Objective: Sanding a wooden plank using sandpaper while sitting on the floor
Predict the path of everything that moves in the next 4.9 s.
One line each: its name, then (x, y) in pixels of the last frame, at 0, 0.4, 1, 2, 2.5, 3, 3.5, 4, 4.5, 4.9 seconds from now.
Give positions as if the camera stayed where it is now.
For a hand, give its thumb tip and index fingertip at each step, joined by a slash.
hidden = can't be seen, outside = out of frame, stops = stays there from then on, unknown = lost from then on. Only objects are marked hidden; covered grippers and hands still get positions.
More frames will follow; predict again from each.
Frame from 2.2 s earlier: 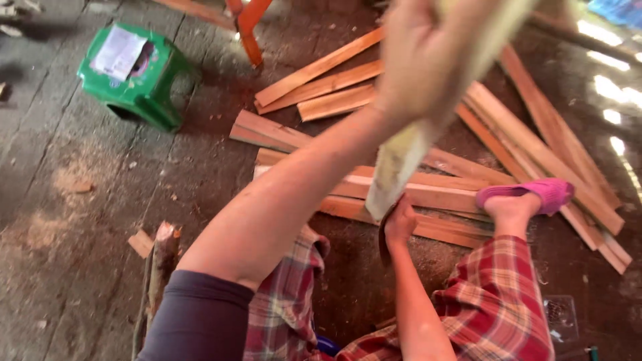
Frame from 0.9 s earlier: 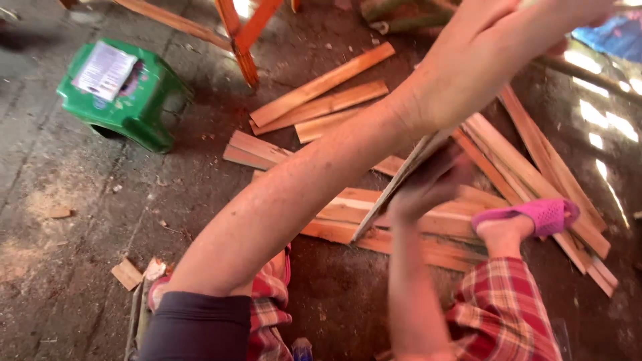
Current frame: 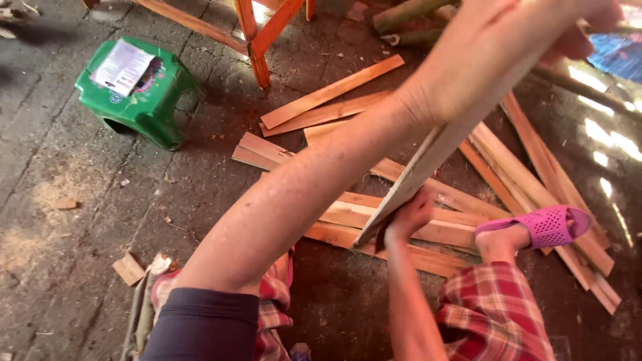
long pale wooden plank: (449, 135) (438, 116) (449, 141) outside (581, 232) (537, 224) (504, 211) (479, 200) (481, 194) (488, 196)
brown sandpaper piece: (386, 229) (410, 169) (455, 158) (425, 243) (445, 223) (457, 227) (446, 226) (440, 214) (434, 197) (448, 199)
left hand: outside/(614, 22) (514, 38)/(541, 55) (519, 32)/(538, 57) outside outside/(618, 133) (623, 209)/(564, 160) (576, 195)/(519, 146) (524, 185)/(503, 130) (521, 180)/(505, 128) (536, 186)/(510, 131)
right hand: (432, 185)/(416, 190) (451, 154)/(436, 146) (509, 144)/(486, 136) (450, 231)/(431, 232) (440, 227)/(445, 220) (449, 239)/(452, 224) (435, 237)/(435, 224) (425, 235)/(438, 216) (416, 225)/(441, 215) (419, 233)/(454, 220)

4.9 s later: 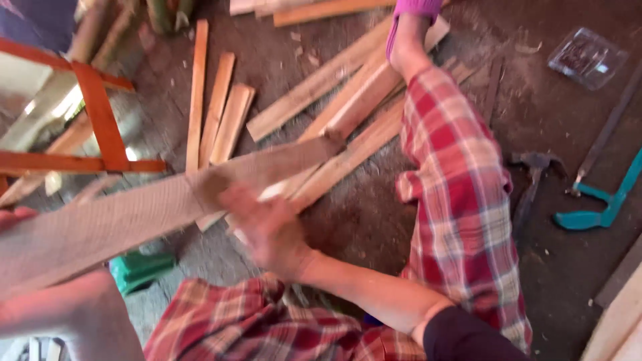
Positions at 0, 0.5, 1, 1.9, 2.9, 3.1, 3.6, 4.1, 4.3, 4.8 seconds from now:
long pale wooden plank: (135, 216) (146, 211) (143, 212) (165, 220) (161, 217) (158, 211) (148, 211) (153, 212) (155, 210) (147, 212)
brown sandpaper piece: (212, 188) (227, 185) (281, 168) (321, 147) (284, 155) (263, 155) (318, 154) (318, 145) (233, 158) (289, 144)
left hand: outside/(3, 224) outside/(17, 214) (4, 246)/(20, 204) (14, 272)/(50, 218) (9, 266)/(42, 224) (14, 254)/(43, 218) outside/(37, 214) (9, 257)/(45, 225) (16, 250)/(59, 225) (18, 250)/(45, 223)
right hand: (236, 228)/(240, 190) (265, 206)/(254, 176) (291, 188)/(284, 169) (313, 165)/(314, 151) (296, 180)/(282, 160) (285, 188)/(273, 164) (316, 176)/(311, 165) (321, 163)/(311, 153) (275, 183)/(251, 164) (298, 179)/(292, 159)

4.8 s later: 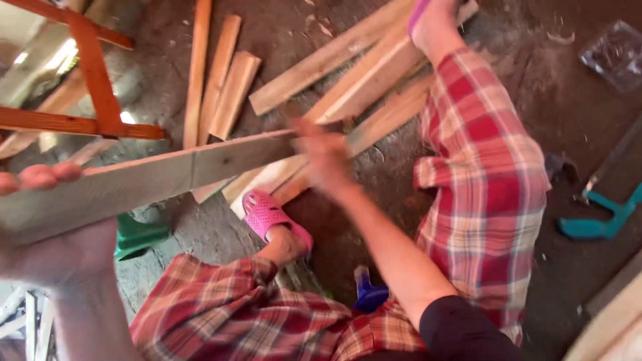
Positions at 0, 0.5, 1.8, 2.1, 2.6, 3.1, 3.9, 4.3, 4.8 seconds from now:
long pale wooden plank: (135, 183) (147, 196) (143, 194) (136, 186) (137, 194) (131, 191) (124, 195) (127, 202) (102, 201)
brown sandpaper piece: (293, 113) (314, 129) (282, 136) (329, 125) (316, 115) (249, 122) (209, 139) (261, 133) (345, 128)
left hand: outside/(14, 193) outside/(17, 199) outside/(19, 208) outside outside outside outside outside/(3, 215) outside
right hand: (300, 152)/(295, 130) (313, 145)/(310, 128) (279, 174)/(287, 136) (323, 149)/(321, 136) (316, 145)/(311, 128) (280, 152)/(269, 129) (248, 173)/(231, 148) (275, 168)/(262, 143) (345, 140)/(339, 134)

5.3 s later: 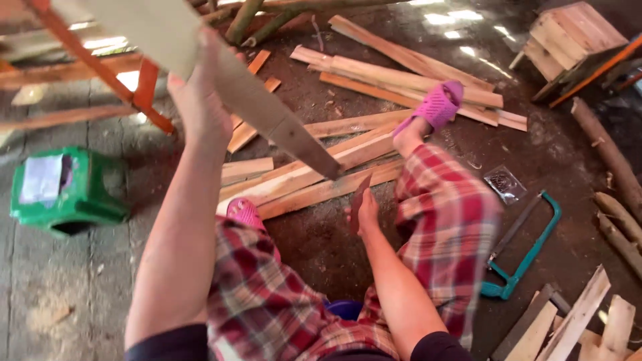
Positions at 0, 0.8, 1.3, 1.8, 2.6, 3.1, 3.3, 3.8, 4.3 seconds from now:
long pale wooden plank: (241, 90) (274, 109) (282, 117) (289, 123) (286, 109) (280, 114) (265, 120) (287, 110) (289, 112)
brown sandpaper piece: (358, 199) (360, 176) (356, 173) (371, 173) (319, 137) (324, 155) (320, 166) (348, 181) (338, 169)
left hand: (208, 41)/(200, 37) (234, 48)/(143, 47) unknown
right hand: (370, 190)/(360, 192) (354, 189)/(355, 180) (351, 184)/(353, 176) (362, 187)/(363, 182) (320, 174)/(323, 147) (321, 187)/(321, 156) (321, 192)/(323, 171) (351, 195)/(350, 187) (340, 182)/(339, 166)

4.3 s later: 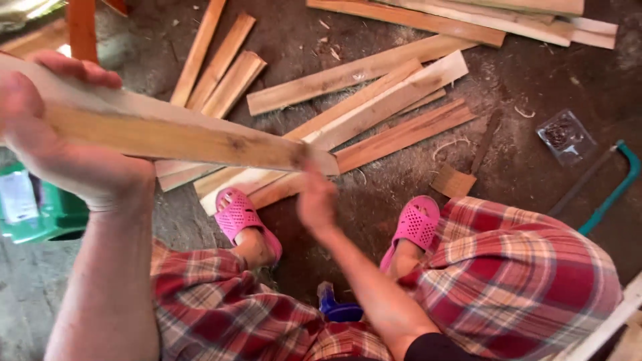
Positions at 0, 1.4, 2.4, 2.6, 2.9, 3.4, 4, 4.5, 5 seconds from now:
long pale wooden plank: (166, 132) (117, 111) (129, 149) (111, 155) (135, 145) (128, 145) (128, 140) (101, 132) (61, 125)
brown sandpaper piece: (304, 158) (230, 123) (299, 147) (314, 165) (313, 150) (312, 160) (288, 147) (266, 117) (342, 166)
left hand: (14, 91)/(61, 67) outside/(43, 47) (59, 113)/(105, 62) (45, 140)/(109, 84) (67, 105)/(86, 65) (47, 111)/(80, 67) (61, 130)/(104, 100) outside/(56, 59) outside
right hand: (308, 175)/(305, 154) (243, 179)/(234, 144) (303, 168)/(301, 145) (315, 178)/(314, 162) (318, 171)/(316, 151) (315, 174)/(313, 156) (298, 169)/(291, 138) (271, 162)/(267, 128) (346, 169)/(344, 156)

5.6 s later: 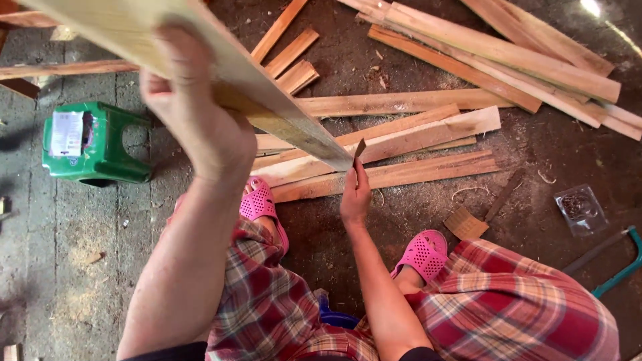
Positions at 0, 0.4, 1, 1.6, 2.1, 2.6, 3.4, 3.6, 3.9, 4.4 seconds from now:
long pale wooden plank: (246, 90) (242, 99) (242, 121) (242, 132) (250, 119) (253, 121) (250, 122) (269, 120) (278, 115) (289, 122)
brown sandpaper piece: (358, 152) (360, 160) (314, 139) (333, 159) (318, 166) (292, 145) (304, 166) (337, 150) (329, 118) (339, 130)
right hand: (352, 173)/(356, 160) (354, 176)/(354, 168) (301, 181)/(316, 153) (331, 205)/(336, 179) (319, 201)/(319, 176) (305, 197)/(304, 167) (310, 188)/(313, 160) (334, 179)/(333, 158) (326, 168)/(332, 139) (338, 169)/(339, 148)

